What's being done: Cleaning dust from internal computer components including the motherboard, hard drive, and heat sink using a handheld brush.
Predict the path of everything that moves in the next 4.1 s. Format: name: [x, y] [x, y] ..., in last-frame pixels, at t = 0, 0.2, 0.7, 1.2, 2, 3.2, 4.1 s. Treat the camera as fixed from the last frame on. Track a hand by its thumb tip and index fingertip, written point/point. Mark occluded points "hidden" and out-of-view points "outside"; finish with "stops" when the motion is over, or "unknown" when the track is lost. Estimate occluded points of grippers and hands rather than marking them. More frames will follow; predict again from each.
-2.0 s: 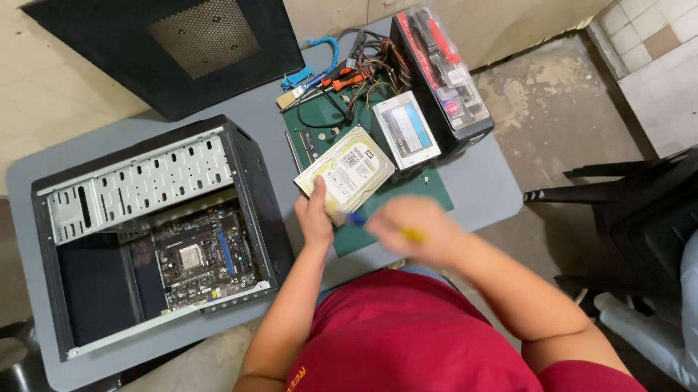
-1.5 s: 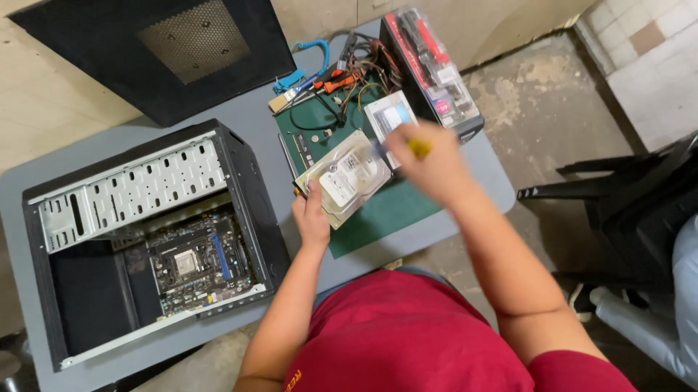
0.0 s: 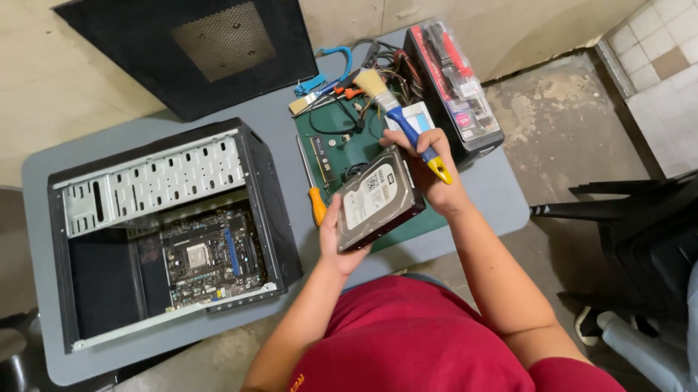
hard disk drive: [377, 199] [374, 197] [364, 200] [341, 193] [346, 199] [351, 200] [339, 190]
paintbrush with blue and yellow handle: [404, 124] [400, 124] [377, 131] [385, 172] [376, 175] [385, 154] [408, 200]
left hand: [337, 188]/[364, 187] [342, 196]/[366, 203] [372, 217]/[356, 161] [309, 185]/[356, 175] [316, 183]/[353, 184] [322, 184]/[368, 186] [311, 179]/[353, 170]
right hand: [442, 206]/[421, 152] [399, 220]/[411, 154] [360, 194]/[380, 150] [402, 185]/[387, 172] [390, 184]/[375, 173] [396, 158]/[388, 159] [421, 225]/[415, 214]

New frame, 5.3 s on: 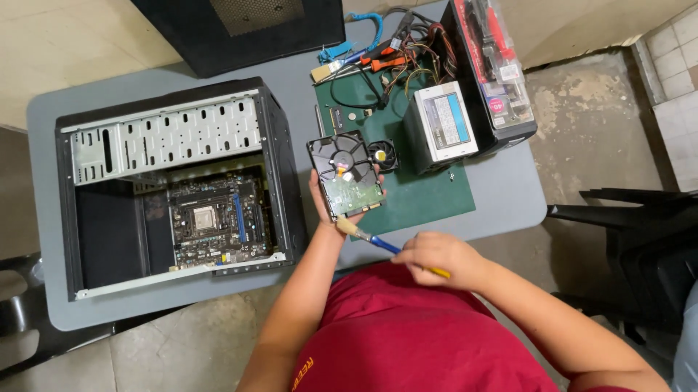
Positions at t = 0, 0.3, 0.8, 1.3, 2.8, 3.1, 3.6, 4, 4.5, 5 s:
hard disk drive: [345, 175] [345, 178] [342, 179] [342, 175] [357, 178] [400, 203] stops
paintbrush with blue and yellow handle: [390, 248] [396, 255] [382, 258] [377, 251] [473, 204] [518, 202] [514, 207] [507, 205] [502, 203] [414, 146]
left hand: [312, 171]/[364, 156] [314, 173]/[359, 160] [312, 173]/[358, 162] [311, 171]/[353, 157] [327, 163]/[368, 164] [415, 223]/[404, 181] [412, 228]/[419, 185] [410, 225]/[415, 183] [410, 225]/[415, 183] [386, 183]/[376, 132]
right hand: [404, 263]/[394, 260] [402, 281]/[399, 271] [390, 284]/[388, 277] [387, 277]/[381, 264] [490, 194]/[479, 196] [541, 200]/[527, 198] [538, 206]/[525, 203] [528, 204]/[517, 201] [521, 203]/[512, 199] [410, 151]/[413, 145]

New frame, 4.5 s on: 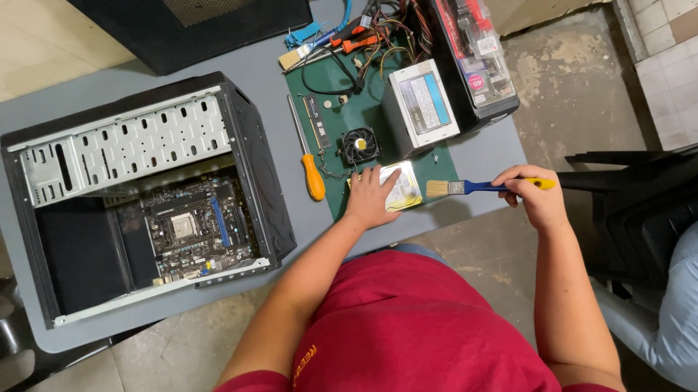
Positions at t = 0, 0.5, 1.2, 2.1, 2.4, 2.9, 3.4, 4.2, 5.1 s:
paintbrush with blue and yellow handle: [489, 186] [392, 136] [416, 163] [449, 182] [436, 188] [497, 172] [513, 171] [482, 149] [451, 158]
CPU heat sink with black fan: [360, 145] [361, 146] [363, 167] [391, 188] [391, 188] [417, 193] [438, 185] [412, 172] [393, 172]
left hand: [397, 214]/[399, 170] [369, 172]/[353, 120] [369, 190]/[357, 153] [395, 211]/[383, 169] [392, 213]/[383, 168] [412, 213]/[413, 179] [428, 207]/[430, 167] [411, 200]/[406, 156] [391, 201]/[386, 153]
right hand: [508, 185]/[498, 181] [388, 142]/[391, 135] [423, 163]/[422, 157] [456, 180]/[452, 180] [438, 186]/[436, 184] [510, 163]/[503, 168] [524, 159]/[522, 163] [492, 131]/[496, 132] [457, 142]/[460, 145]

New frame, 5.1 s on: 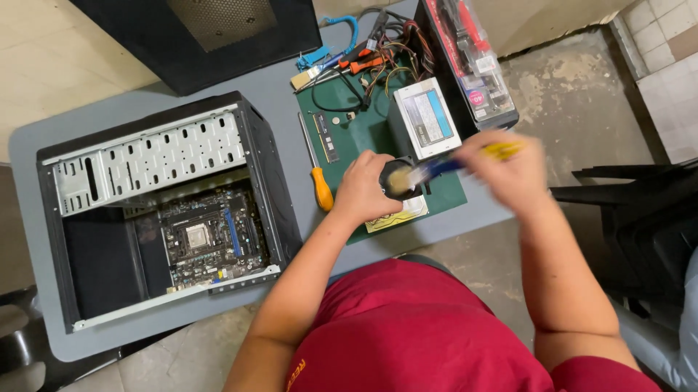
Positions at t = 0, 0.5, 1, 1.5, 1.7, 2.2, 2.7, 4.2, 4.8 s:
paintbrush with blue and yellow handle: [454, 164] [461, 152] [453, 156] [441, 168] [480, 144] [450, 149] [419, 183] [382, 194] [383, 194]
CPU heat sink with black fan: [399, 180] [394, 182] [393, 181] [392, 179] [374, 169] [356, 156] [351, 156] [339, 165] [333, 176]
left hand: [398, 208]/[393, 163] [397, 210]/[389, 166] [397, 208]/[386, 165] [393, 208]/[386, 165] [384, 187]/[369, 155] [341, 156]/[358, 160] [331, 155]/[356, 160] [319, 164]/[349, 176] [315, 177]/[344, 185]
right hand: [459, 150]/[462, 153] [462, 139]/[463, 141] [461, 139]/[462, 141] [455, 157]/[455, 156] [493, 138]/[491, 137] [456, 166]/[452, 152] [433, 200]/[426, 188] [396, 205]/[390, 199] [395, 197]/[387, 192]

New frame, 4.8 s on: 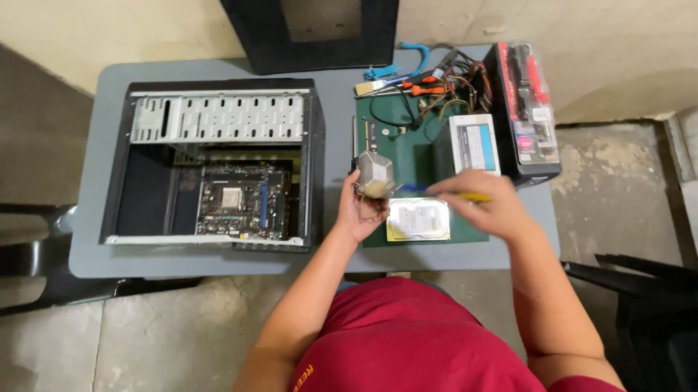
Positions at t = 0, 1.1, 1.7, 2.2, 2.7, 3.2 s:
paintbrush with blue and yellow handle: [425, 191] [402, 176] [413, 154] [389, 178] [403, 185] [410, 176]
CPU heat sink with black fan: [374, 174] [359, 151] [358, 155] [360, 149] [366, 154] [366, 154]
left hand: [358, 169]/[381, 185] [340, 141]/[362, 164] [340, 140]/[366, 158] [338, 140]/[367, 152] [346, 144]/[371, 153] [345, 144]/[372, 154]
right hand: [436, 196]/[430, 189] [413, 181]/[409, 173] [417, 164]/[412, 155] [400, 191]/[395, 188] [418, 197]/[411, 195] [421, 183]/[414, 178]

